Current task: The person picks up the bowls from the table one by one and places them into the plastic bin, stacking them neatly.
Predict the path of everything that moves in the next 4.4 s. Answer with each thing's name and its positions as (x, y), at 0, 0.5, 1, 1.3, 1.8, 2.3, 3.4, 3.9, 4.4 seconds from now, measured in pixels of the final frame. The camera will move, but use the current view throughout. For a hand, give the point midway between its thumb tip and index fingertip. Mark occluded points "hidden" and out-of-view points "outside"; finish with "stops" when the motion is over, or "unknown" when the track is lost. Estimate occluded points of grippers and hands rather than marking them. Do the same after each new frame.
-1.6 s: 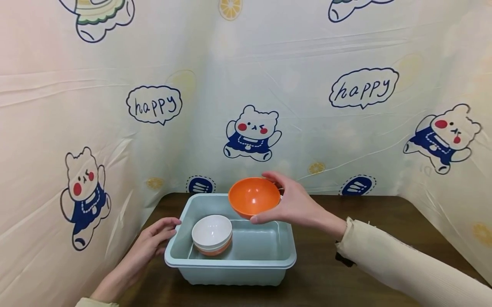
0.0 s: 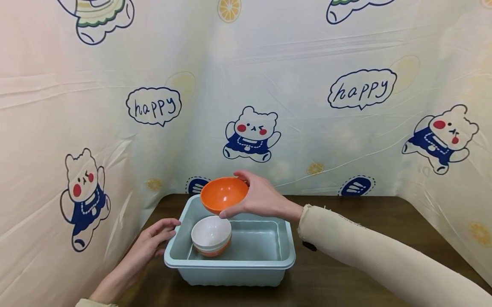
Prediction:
orange plastic bowl: (224, 196) (211, 197) (208, 201) (206, 204) (204, 205) (205, 211) (208, 224) stops
right hand: (219, 192) (207, 193) (203, 197) (201, 199) (200, 202) (200, 209) (201, 218) (201, 222) (202, 222)

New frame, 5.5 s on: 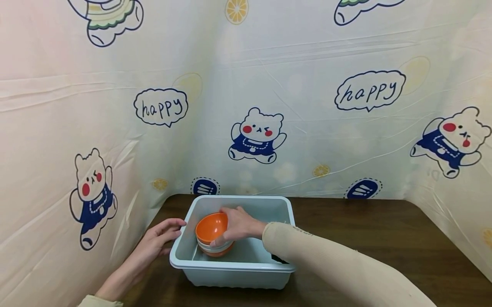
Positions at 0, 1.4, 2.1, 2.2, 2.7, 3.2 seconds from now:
right hand: (208, 227) (207, 224) (209, 222) (214, 225) (264, 250) unknown

